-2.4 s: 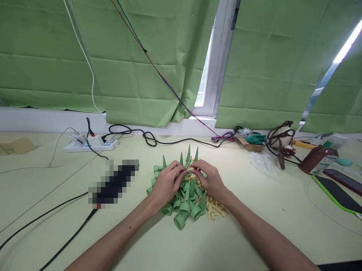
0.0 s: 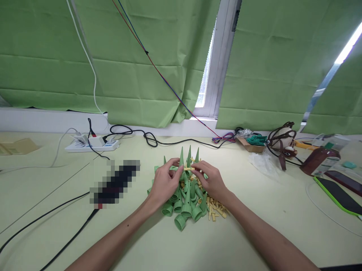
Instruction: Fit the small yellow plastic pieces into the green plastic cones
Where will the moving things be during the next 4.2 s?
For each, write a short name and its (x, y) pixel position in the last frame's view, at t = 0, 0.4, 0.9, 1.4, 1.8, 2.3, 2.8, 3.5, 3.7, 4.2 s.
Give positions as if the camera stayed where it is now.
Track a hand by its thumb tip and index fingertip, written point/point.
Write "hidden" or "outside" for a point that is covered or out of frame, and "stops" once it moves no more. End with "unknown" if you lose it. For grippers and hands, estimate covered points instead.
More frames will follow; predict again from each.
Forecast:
left hand: (184, 166)/(182, 162) (186, 168)/(184, 164) (188, 168)/(186, 168) (189, 170)/(188, 172) (191, 172)/(189, 175) (188, 169)/(187, 171) (190, 171)/(189, 174) (189, 170)/(187, 173) (190, 172)/(188, 174) (190, 173)/(189, 175)
right hand: (195, 170)/(190, 169) (194, 171)/(189, 170) (194, 172)/(190, 172) (194, 171)/(193, 176) (194, 169)/(199, 181) (193, 173)/(189, 169) (194, 172)/(194, 178) (193, 174)/(190, 172) (193, 173)/(192, 175) (193, 172)/(193, 179)

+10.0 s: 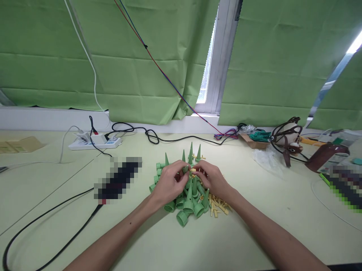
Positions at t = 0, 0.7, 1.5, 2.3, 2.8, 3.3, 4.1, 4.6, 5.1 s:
green plastic cone: (186, 169) (186, 170) (186, 167) (185, 167) (187, 170) (192, 172) (214, 152) (209, 157) (206, 157)
left hand: (188, 172)/(191, 173) (188, 173)/(191, 175) (187, 164)/(192, 164) (186, 163)/(192, 162) (186, 164)/(192, 165) (189, 173)/(200, 162) (190, 171)/(194, 165) stops
right hand: (195, 171)/(194, 173) (195, 172)/(195, 176) (194, 174)/(188, 170) (194, 177)/(190, 180) (190, 179)/(188, 177) (195, 174)/(189, 170) (215, 151)/(215, 153) (211, 154)/(210, 159) (209, 155)/(207, 158)

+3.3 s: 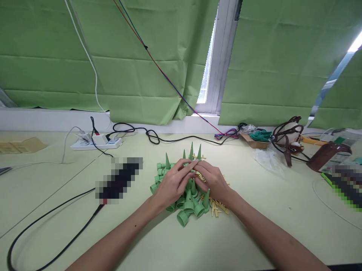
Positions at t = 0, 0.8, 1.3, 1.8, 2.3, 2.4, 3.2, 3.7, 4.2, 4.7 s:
green plastic cone: (192, 172) (214, 152) (210, 157) (207, 157) (207, 154) stops
green plastic cone: hidden (194, 168) (194, 168) (194, 168) (194, 168) (194, 168) (192, 168) (193, 164) (190, 164) (181, 157)
left hand: (190, 173)/(201, 162) (190, 171)/(195, 164) (190, 171)/(194, 166) (190, 171)/(195, 166) (184, 167)/(189, 162) (184, 167)/(189, 163) (185, 167)/(189, 165) (184, 166)/(188, 163) (191, 170)/(189, 160) (184, 162)/(182, 152)
right hand: (196, 174)/(190, 170) (216, 151)/(216, 153) (211, 154)/(211, 159) (209, 155)/(208, 158) (208, 154)/(207, 157) (201, 162)/(199, 162) (200, 169)/(196, 168) (200, 168)/(198, 166) (197, 168)/(194, 167) (199, 166)/(198, 164)

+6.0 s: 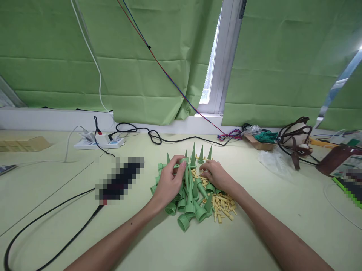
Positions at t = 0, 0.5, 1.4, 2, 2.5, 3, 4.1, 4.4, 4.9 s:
green plastic cone: (182, 161) (184, 164) (185, 167) (185, 170) (186, 170) (187, 172) (188, 168) stops
small yellow plastic piece: hidden hidden hidden (209, 170) (208, 170) (199, 168) (196, 166) stops
left hand: (187, 162)/(189, 161) (190, 165)/(189, 168) (189, 168)/(190, 168) (190, 172)/(189, 171) (188, 172)/(190, 171) (193, 175)/(194, 172) (188, 170)/(191, 171) stops
right hand: (202, 173)/(200, 172) (203, 173)/(199, 172) (202, 171)/(200, 171) (202, 167)/(200, 169) stops

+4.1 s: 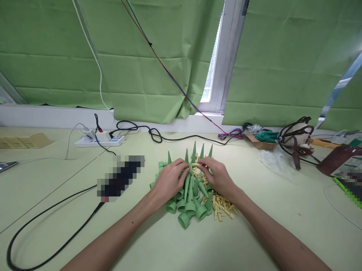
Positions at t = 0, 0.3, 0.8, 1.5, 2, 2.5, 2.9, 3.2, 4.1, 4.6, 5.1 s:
green plastic cone: (188, 166) (188, 166) (188, 166) (187, 162) (190, 162) (190, 162) (191, 163) (190, 163) (190, 162) (190, 161) (191, 158)
left hand: (189, 168)/(191, 169) (190, 170)/(192, 170) (189, 169)/(191, 172) (187, 162)/(189, 162) (188, 164)/(192, 161) (189, 165)/(193, 161) (187, 167)/(195, 163) (185, 170)/(197, 164) (184, 167)/(187, 158) (188, 161)/(183, 175) (192, 167)/(190, 172)

